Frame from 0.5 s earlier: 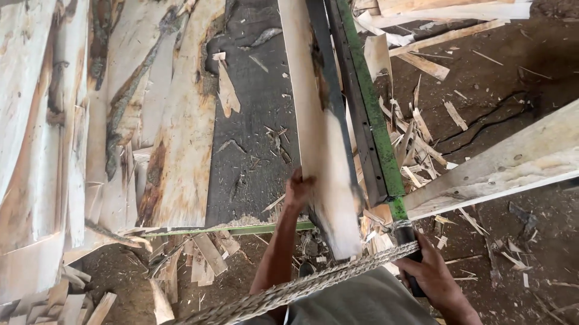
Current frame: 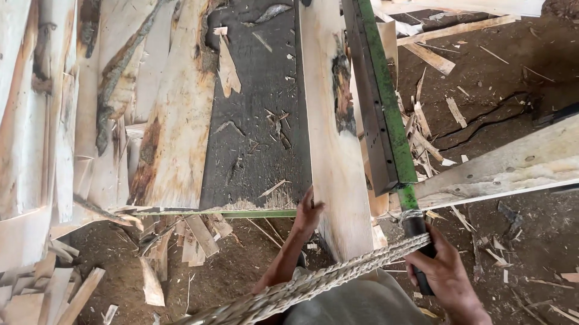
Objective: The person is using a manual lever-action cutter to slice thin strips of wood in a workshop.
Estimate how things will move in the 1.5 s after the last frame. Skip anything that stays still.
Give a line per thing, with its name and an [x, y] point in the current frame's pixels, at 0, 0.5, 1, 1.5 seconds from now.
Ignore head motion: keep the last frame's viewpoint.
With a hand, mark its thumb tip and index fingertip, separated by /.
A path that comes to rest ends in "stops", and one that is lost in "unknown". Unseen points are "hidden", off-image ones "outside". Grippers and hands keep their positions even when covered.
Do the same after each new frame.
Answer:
long pale wood veneer strip with a dark edge: [335, 126] [345, 127] [344, 127] [346, 135]
left hand: [324, 203]/[314, 184] [342, 188]/[328, 168] [344, 176]/[332, 160] [344, 176]/[332, 160]

